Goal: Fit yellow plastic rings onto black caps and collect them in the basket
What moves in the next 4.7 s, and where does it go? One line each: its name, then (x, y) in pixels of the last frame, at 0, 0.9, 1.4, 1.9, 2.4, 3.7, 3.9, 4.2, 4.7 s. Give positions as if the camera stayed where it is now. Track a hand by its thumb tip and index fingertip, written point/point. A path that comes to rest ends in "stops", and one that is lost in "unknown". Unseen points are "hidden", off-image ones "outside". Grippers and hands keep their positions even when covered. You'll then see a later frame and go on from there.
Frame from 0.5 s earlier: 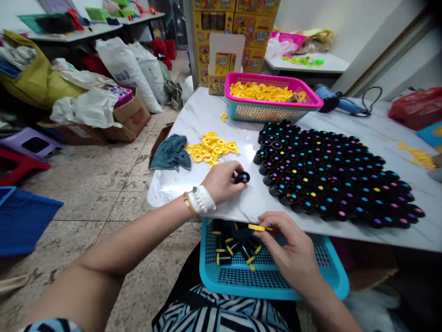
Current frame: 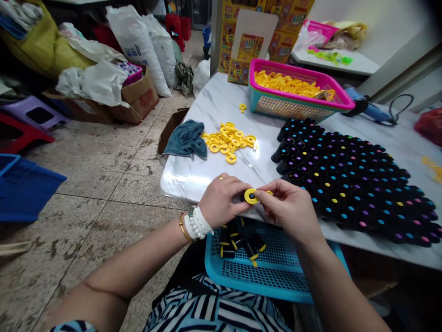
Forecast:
yellow plastic ring: hidden hidden hidden hidden hidden hidden (287, 203) (284, 214) (284, 211)
yellow plastic ring: hidden hidden hidden hidden hidden (239, 160) (244, 174) stops
left hand: (250, 203)/(253, 192) (253, 204)/(250, 193) (254, 204)/(248, 196) (255, 203)/(253, 200) (257, 205)/(255, 187) (242, 176)/(240, 176) (279, 204)/(280, 207) (284, 203)/(283, 208) (282, 197)/(295, 196)
right hand: (254, 191)/(260, 196) (254, 191)/(260, 193) (254, 188)/(260, 194) (252, 189)/(260, 194) (260, 188)/(256, 193) (278, 229)/(274, 224) (286, 225)/(286, 211) (285, 218)/(288, 212) (285, 214)/(283, 210)

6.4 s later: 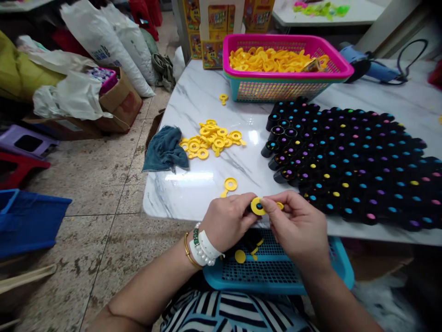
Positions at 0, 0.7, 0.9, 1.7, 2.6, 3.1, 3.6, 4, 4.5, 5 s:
yellow plastic ring: (258, 206) (259, 205) (259, 206) (286, 251) hidden hidden hidden hidden hidden hidden
black cap with blue dot: (251, 208) (258, 212) (256, 212) (277, 253) hidden hidden hidden hidden hidden hidden
yellow plastic ring: (231, 184) (231, 184) (231, 184) (231, 184) (229, 187) (261, 209) (257, 207) stops
black cap with blue dot: hidden hidden hidden hidden (203, 187) (252, 204) (249, 208) (248, 209) (252, 217) (251, 213)
left hand: (257, 213)/(258, 208) (257, 205)/(258, 203) (261, 217)/(260, 199) (269, 251)/(290, 238) (208, 194)/(202, 184) (253, 213)/(256, 200) (253, 214)/(255, 202) (252, 218)/(256, 207) (262, 228)/(260, 196) (260, 219)/(256, 195)
right hand: (263, 200)/(265, 206) (264, 200)/(266, 209) (272, 204)/(262, 195) (283, 246)/(280, 229) (222, 230)/(220, 198) (269, 203)/(270, 203) (259, 196)/(263, 197) (255, 196)/(261, 198) (258, 196)/(255, 200) (253, 205)/(254, 200)

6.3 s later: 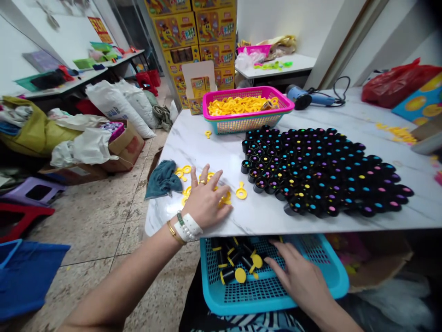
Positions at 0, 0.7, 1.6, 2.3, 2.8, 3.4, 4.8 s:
yellow plastic ring: hidden (277, 245) (267, 228) (244, 213) (244, 213) (244, 213) (248, 215)
black cap with blue dot: hidden hidden (246, 210) (243, 217) (242, 217) (244, 219) (244, 221)
left hand: (231, 207)/(231, 190) (268, 244)/(279, 248) (246, 217)/(243, 207) (249, 220)/(245, 214) (248, 219)/(245, 213) (243, 208)/(249, 218) (253, 222)/(250, 216)
right hand: (271, 257)/(271, 242) (278, 251)/(272, 236) (273, 229)/(268, 228) (244, 205)/(249, 209) (244, 205)/(250, 209) (243, 207)/(250, 211) (244, 216)/(243, 205)

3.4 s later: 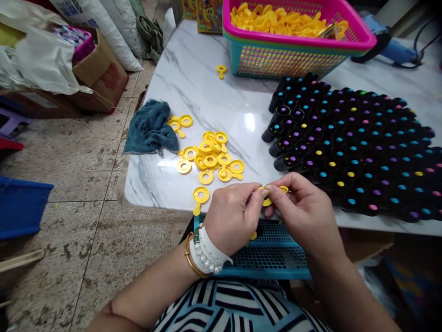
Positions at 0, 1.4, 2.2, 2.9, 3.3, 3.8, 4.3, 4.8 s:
yellow plastic ring: (265, 196) (266, 199) (288, 243) hidden hidden hidden hidden hidden
black cap with blue dot: (263, 205) (259, 204) (291, 250) hidden hidden hidden hidden hidden
yellow plastic ring: (201, 195) (201, 195) (199, 196) (295, 214) (298, 224) (267, 194) stops
black cap with colored dot: hidden hidden hidden hidden (286, 163) (256, 191) (256, 192) (261, 198)
left hand: (266, 191)/(268, 204) (268, 206)/(264, 198) (203, 223)/(205, 201) (309, 194)/(291, 176) (287, 173)/(284, 159) (259, 199)/(265, 186) (263, 203)/(264, 192) (276, 205)/(267, 186)
right hand: (266, 189)/(272, 195) (267, 203)/(263, 185) (280, 249)/(280, 234) (299, 221)/(293, 205) (300, 222)/(296, 209) (269, 189)/(269, 189) (268, 183)/(268, 188) (268, 185)/(270, 192)

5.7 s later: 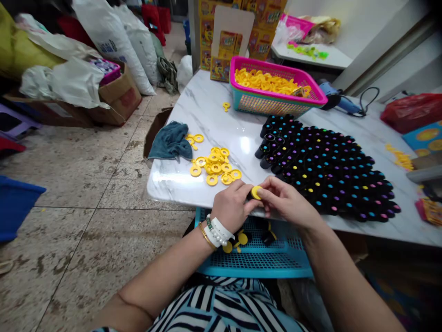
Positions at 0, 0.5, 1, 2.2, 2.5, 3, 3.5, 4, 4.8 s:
yellow plastic ring: (257, 193) (263, 237) hidden hidden hidden hidden hidden hidden hidden
black cap with colored dot: (251, 196) (256, 234) hidden hidden hidden hidden hidden hidden hidden
yellow plastic ring: hidden hidden (256, 208) (277, 205) (256, 180) (255, 177) (258, 180) (256, 180) (255, 183)
yellow plastic ring: hidden hidden (226, 191) (253, 209) stops
left hand: (261, 200)/(255, 192) (252, 232)/(251, 210) (231, 197)/(229, 195) (255, 186)/(258, 179) (253, 186)/(254, 177) (260, 184)/(255, 178) (257, 176)/(257, 178) (259, 188)/(259, 175) (256, 193)/(256, 192)
right hand: (255, 189)/(261, 194) (264, 232)/(261, 226) (264, 214)/(257, 208) (286, 202)/(281, 201) (259, 174)/(258, 175) (258, 171)/(261, 177) (260, 173)/(263, 178) (261, 175)/(260, 179) (257, 178)/(255, 177)

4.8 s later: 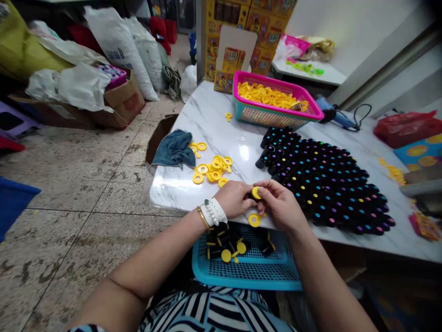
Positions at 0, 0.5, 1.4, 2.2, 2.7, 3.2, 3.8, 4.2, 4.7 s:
yellow plastic ring: (256, 193) (275, 205) hidden hidden hidden hidden hidden hidden hidden
black cap with purple dot: (251, 195) (268, 204) hidden hidden hidden hidden hidden hidden hidden
yellow plastic ring: (254, 219) (254, 219) (252, 216) (259, 197) (259, 197) (257, 202) (267, 237) hidden hidden
black cap with blue dot: hidden hidden (264, 162) (253, 198) (256, 200) (255, 205) (263, 230) hidden hidden
yellow plastic ring: hidden hidden hidden hidden hidden hidden (224, 180) (236, 184) (284, 254)
left hand: (256, 202)/(256, 201) (259, 194)/(254, 188) (268, 171)/(261, 163) (262, 203)/(259, 202) (262, 204)/(261, 193) (260, 195)/(259, 206) (233, 195)/(229, 182) (236, 192)/(235, 188) (278, 260)/(286, 257)
right hand: (258, 188)/(256, 187) (280, 199)/(278, 200) (258, 221)/(255, 205) (261, 193)/(260, 194) (269, 193)/(266, 196) (261, 193)/(258, 193) (272, 227)/(267, 227) (280, 232)/(274, 232) (285, 260)/(279, 237)

